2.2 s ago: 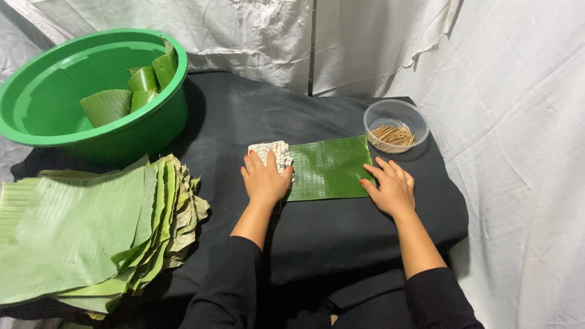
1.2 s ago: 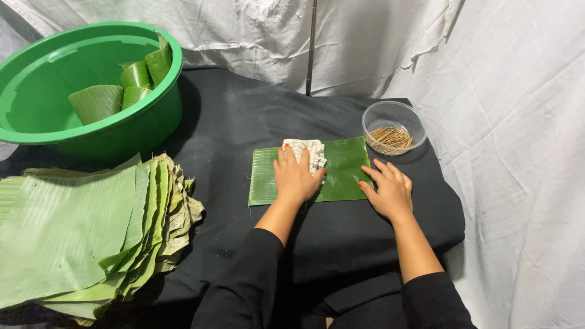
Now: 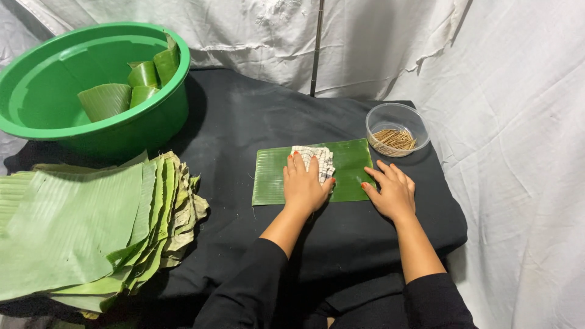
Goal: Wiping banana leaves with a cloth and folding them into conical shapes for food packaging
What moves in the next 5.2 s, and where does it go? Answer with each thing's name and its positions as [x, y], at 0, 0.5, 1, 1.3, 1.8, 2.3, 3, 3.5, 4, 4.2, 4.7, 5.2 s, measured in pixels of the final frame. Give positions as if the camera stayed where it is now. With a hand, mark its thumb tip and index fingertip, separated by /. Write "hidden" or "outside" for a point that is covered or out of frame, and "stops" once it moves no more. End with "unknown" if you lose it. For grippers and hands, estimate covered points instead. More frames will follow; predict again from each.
white checkered cloth: [313, 164] [275, 167] [302, 170] [321, 172] [298, 172] [279, 172] [318, 168] [270, 166] [323, 166] [311, 159] [279, 162] [320, 167]
left hand: [333, 180]/[312, 158] [297, 181]/[275, 163] [326, 185]/[303, 164] [341, 189]/[319, 166] [319, 188]/[297, 166] [303, 186]/[279, 167] [338, 185]/[318, 162] [295, 177]/[269, 161] [340, 182]/[325, 159] [330, 175]/[313, 153] [303, 173]/[279, 156] [345, 181]/[321, 155]

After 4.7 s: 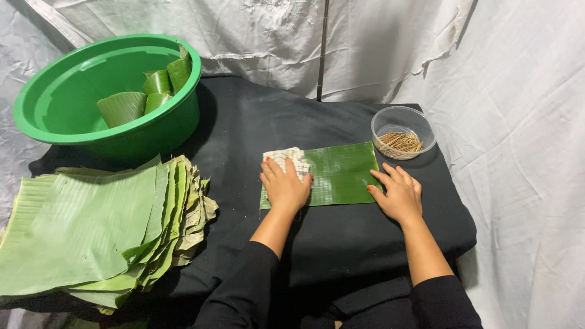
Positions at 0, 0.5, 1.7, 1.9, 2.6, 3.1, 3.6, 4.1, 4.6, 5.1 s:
white checkered cloth: [286, 164] [326, 169] [325, 174] [349, 174] [312, 173] [335, 166] [347, 164] [301, 168] [350, 170] [353, 170]
left hand: [310, 176]/[286, 159] [351, 183]/[327, 158] [272, 198]/[267, 178] [271, 199]/[267, 179] stops
right hand: [370, 187]/[371, 172] [370, 186]/[372, 171] [310, 187]/[313, 168] [332, 186]/[336, 167] [300, 190]/[299, 171] [320, 177]/[321, 160] [328, 174]/[332, 157] [287, 182]/[288, 164] [334, 181]/[336, 164] [336, 180]/[340, 164]

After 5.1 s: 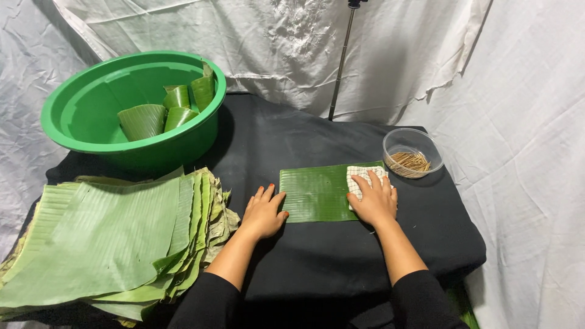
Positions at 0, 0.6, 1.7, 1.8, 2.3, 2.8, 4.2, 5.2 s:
white checkered cloth: [367, 185] [321, 185] [365, 187] [356, 187] [312, 185] [366, 180] [362, 173] [328, 190]
right hand: [350, 195]/[354, 179] [306, 204]/[307, 185] [349, 199]/[351, 182] [340, 199]/[342, 182] [301, 204]/[300, 184] [353, 191]/[355, 174] [346, 182]/[349, 167] [315, 207]/[313, 188]

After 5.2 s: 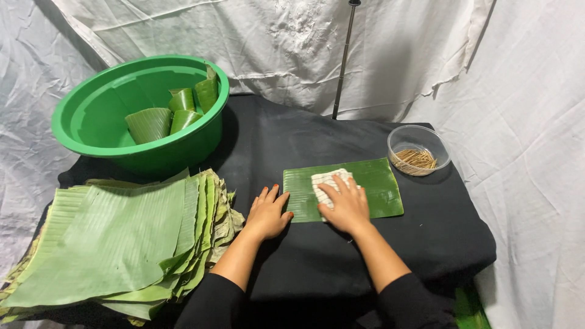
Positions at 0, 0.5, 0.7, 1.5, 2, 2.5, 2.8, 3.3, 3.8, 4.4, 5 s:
white checkered cloth: [333, 188] [394, 199] [415, 201] [441, 205] stops
rectangular banana leaf piece: [342, 191] [342, 191] [342, 191] [343, 191] [343, 188] [342, 190] [344, 188] [349, 200] [344, 196] [339, 195] [333, 187]
left hand: [290, 214]/[286, 194] [295, 219]/[286, 193] [298, 222]/[286, 193] [296, 220]/[298, 207] [292, 212]/[291, 213] [291, 225]/[294, 211] [284, 210]/[289, 208] [278, 195]/[284, 189] [274, 175]/[279, 168] [281, 175]/[277, 164] [278, 185]/[274, 177]
right hand: [320, 206]/[318, 187] [379, 212]/[379, 192] [402, 213]/[402, 195] [427, 215]/[429, 198] [410, 216]/[404, 195] [401, 208]/[395, 204] [409, 206]/[400, 201] [426, 195]/[420, 188] [399, 167]/[396, 159] [385, 168]/[381, 161] [382, 177]/[383, 160]

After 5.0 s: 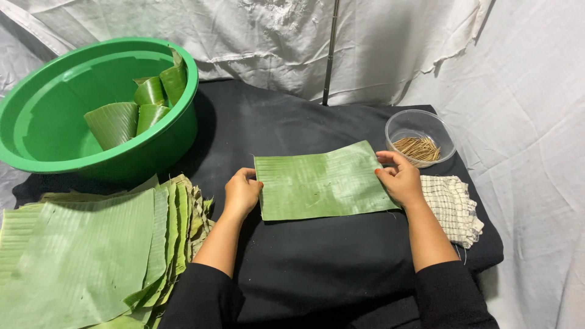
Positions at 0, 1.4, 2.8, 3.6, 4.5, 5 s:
left hand: [262, 187]/[258, 177] [268, 189]/[258, 171] [266, 194]/[269, 177] [265, 194]/[270, 177] [272, 192]/[273, 179] [275, 193]/[275, 179]
right hand: [378, 172]/[379, 154] [377, 177]/[369, 171] [382, 159]/[358, 168] [374, 162]/[376, 160] [367, 162]/[368, 167] [353, 175]/[356, 160]

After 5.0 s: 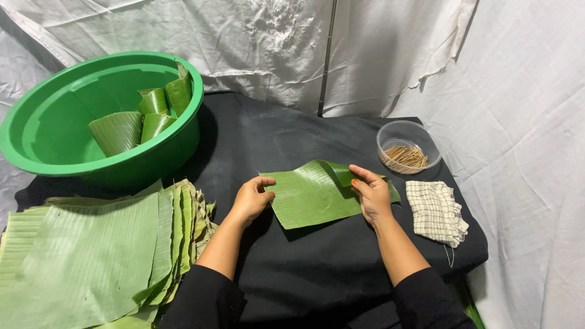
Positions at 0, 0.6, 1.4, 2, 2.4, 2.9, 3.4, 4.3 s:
rectangular banana leaf piece: [323, 194] [324, 182] [331, 194] stops
left hand: [276, 198]/[276, 185] [295, 194]/[287, 161] [308, 216]/[316, 182] [310, 219]/[312, 182] [304, 213]/[309, 184] [326, 235]/[321, 209] [321, 223]/[316, 211] [323, 217]/[316, 181]
right hand: [350, 180]/[352, 166] [338, 196]/[335, 186] [331, 213]/[338, 206] [340, 198]/[360, 165] [339, 192]/[341, 182] [345, 186]/[339, 198] [344, 188]/[334, 193] [324, 209]/[331, 205]

